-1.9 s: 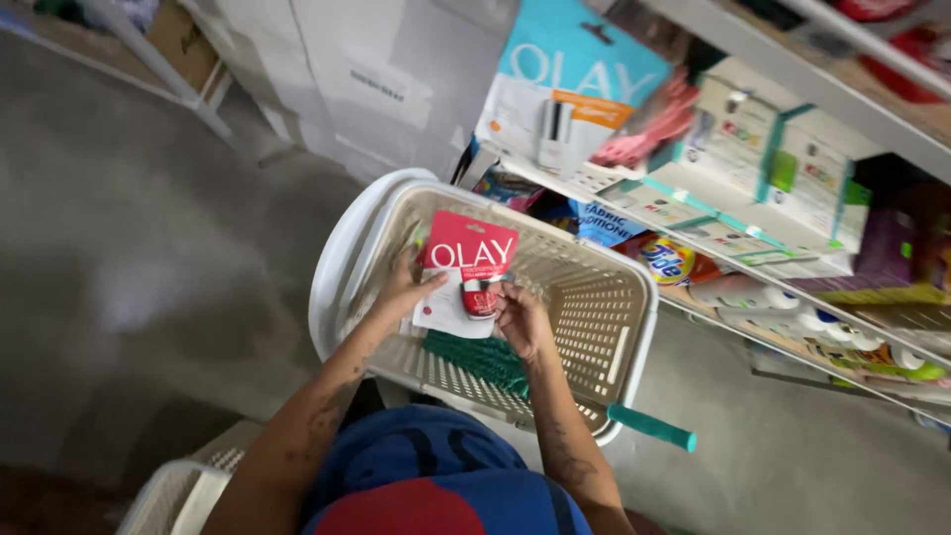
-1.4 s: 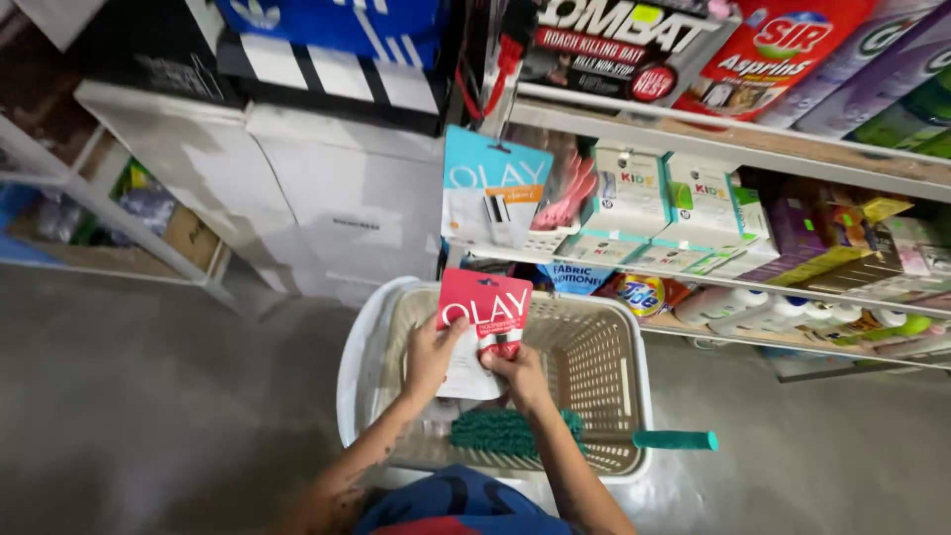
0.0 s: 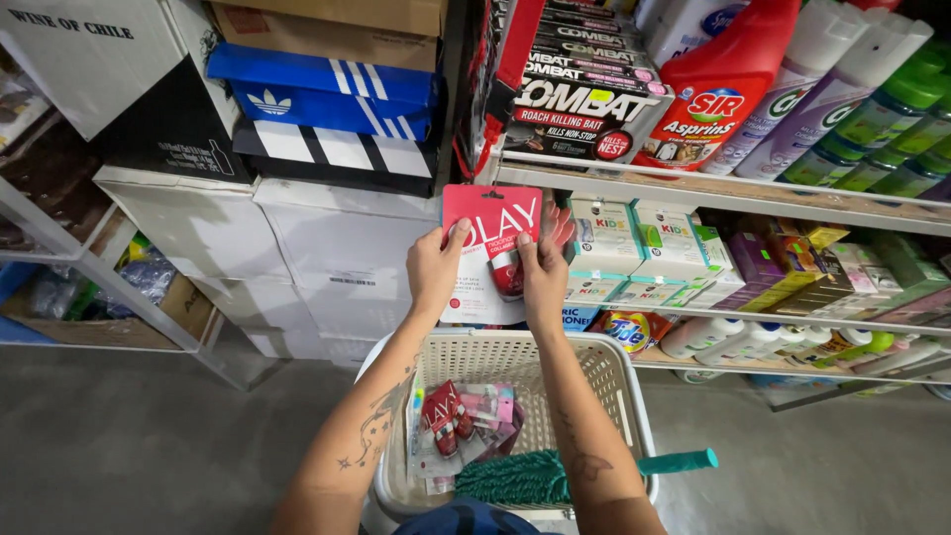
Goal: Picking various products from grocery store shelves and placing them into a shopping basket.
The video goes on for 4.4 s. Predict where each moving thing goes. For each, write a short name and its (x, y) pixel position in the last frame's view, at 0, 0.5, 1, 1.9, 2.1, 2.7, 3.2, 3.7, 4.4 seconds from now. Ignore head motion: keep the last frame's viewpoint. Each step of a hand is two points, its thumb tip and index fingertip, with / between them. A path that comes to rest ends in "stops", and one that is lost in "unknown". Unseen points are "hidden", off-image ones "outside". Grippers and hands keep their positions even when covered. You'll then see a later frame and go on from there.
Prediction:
red and white Olay sachet with green sticker: (447, 421) (447, 421) (447, 421) (447, 421) (447, 421) (447, 421) (435, 416) (442, 418) (427, 398)
left hand: (466, 221)/(459, 246) (457, 233)/(446, 239) (448, 247)/(437, 231) (465, 277)/(438, 261) (467, 292)/(442, 268) (443, 416)/(437, 405) (430, 486)/(427, 480) (430, 483)/(431, 476) (426, 464)/(429, 462)
right hand: (524, 237)/(517, 244) (515, 256)/(517, 270) (515, 258)/(525, 242) (481, 295)/(488, 276) (487, 300)/(495, 282) (459, 412)/(457, 400) (450, 469)/(442, 464) (446, 466)/(448, 460) (461, 434)/(464, 434)

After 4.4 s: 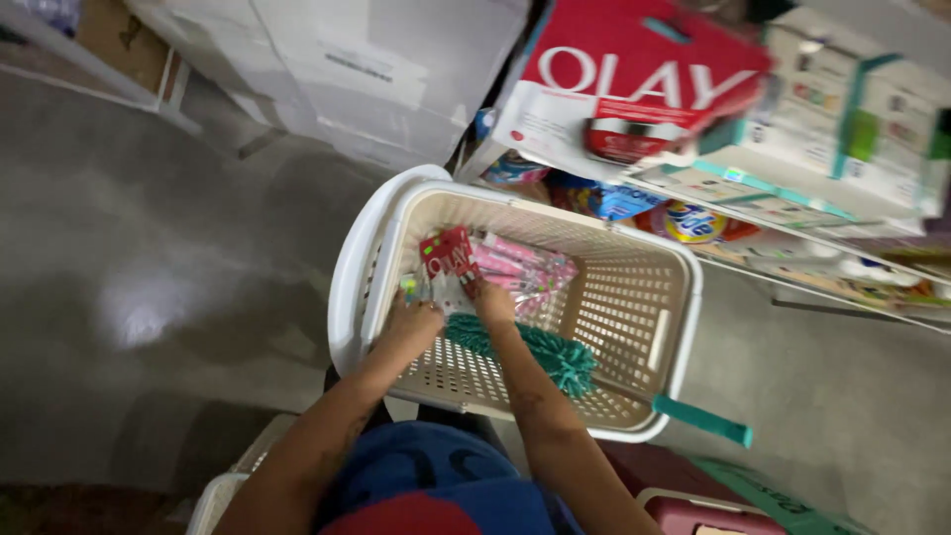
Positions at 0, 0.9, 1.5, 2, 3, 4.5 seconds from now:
red and white Olay sachet with green sticker: (450, 270) (687, 388) (867, 405) (719, 292) (651, 221) (662, 138)
red and white Olay sachet with green sticker: hidden (469, 390) (469, 390) (469, 390) (469, 390) (452, 313)
left hand: (432, 322)/(436, 318) (605, 225)/(585, 203) (778, 67)/(697, 77) (659, 93)/(617, 79) (562, 153)/(536, 117) (472, 281)/(464, 299)
right hand: (475, 285)/(477, 284) (650, 258)/(648, 221) (816, 147)/(816, 102) (706, 161)/(691, 187) (631, 207)/(667, 156) (500, 282)/(493, 278)

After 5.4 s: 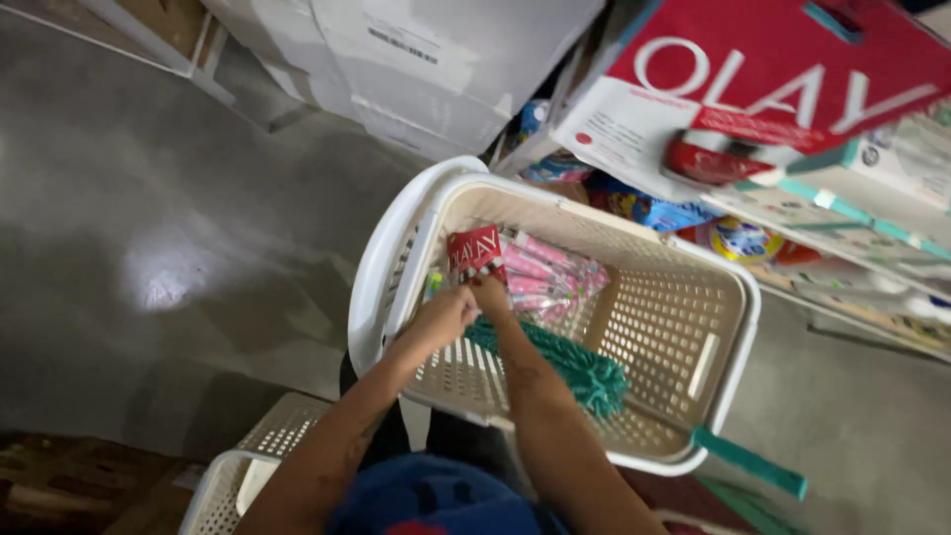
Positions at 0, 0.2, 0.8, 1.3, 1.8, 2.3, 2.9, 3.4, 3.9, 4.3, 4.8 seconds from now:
red and white Olay sachet with green sticker: (477, 265) (475, 264) (561, 305) (717, 241) (744, 144) (684, 110) (659, 120) (645, 113) (629, 129) (621, 144) (629, 135)
red and white Olay sachet with green sticker: hidden hidden hidden (499, 365) (499, 365) (499, 365) (499, 365) (499, 365) (499, 365) (499, 365) (467, 287)
left hand: (475, 309)/(470, 306) (473, 281)/(460, 257) (555, 294)/(548, 275) (843, 181)/(739, 170) outside/(858, 20) (786, 74)/(710, 13) (681, 222)/(656, 98) (678, 209)/(655, 106) (708, 165)/(666, 117) (601, 255)/(575, 188) (466, 355)/(461, 340)
right hand: (468, 283)/(473, 277) (493, 283)/(491, 284) (549, 314)/(554, 305) (822, 237)/(806, 195) (934, 128)/(911, 85) (776, 167)/(757, 171) (669, 254)/(733, 166) (678, 221)/(712, 172) (727, 189)/(738, 154) (645, 249)/(669, 216) (486, 316)/(490, 304)

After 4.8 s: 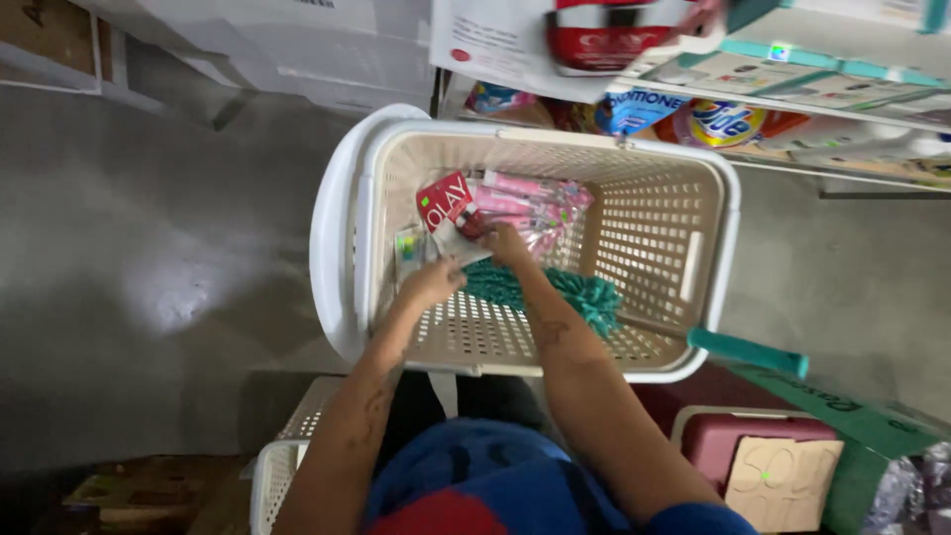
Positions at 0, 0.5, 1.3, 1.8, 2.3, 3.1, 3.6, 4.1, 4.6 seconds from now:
red and white Olay sachet with green sticker: (455, 217) (461, 216) (613, 118) outside outside outside outside outside outside
left hand: (463, 278)/(457, 267) (452, 221)/(435, 200) outside outside outside (544, 19)/outside outside outside outside
right hand: (480, 242)/(482, 231) (485, 218)/(485, 215) (670, 34)/outside outside outside (558, 26)/outside outside outside (619, 12)/outside

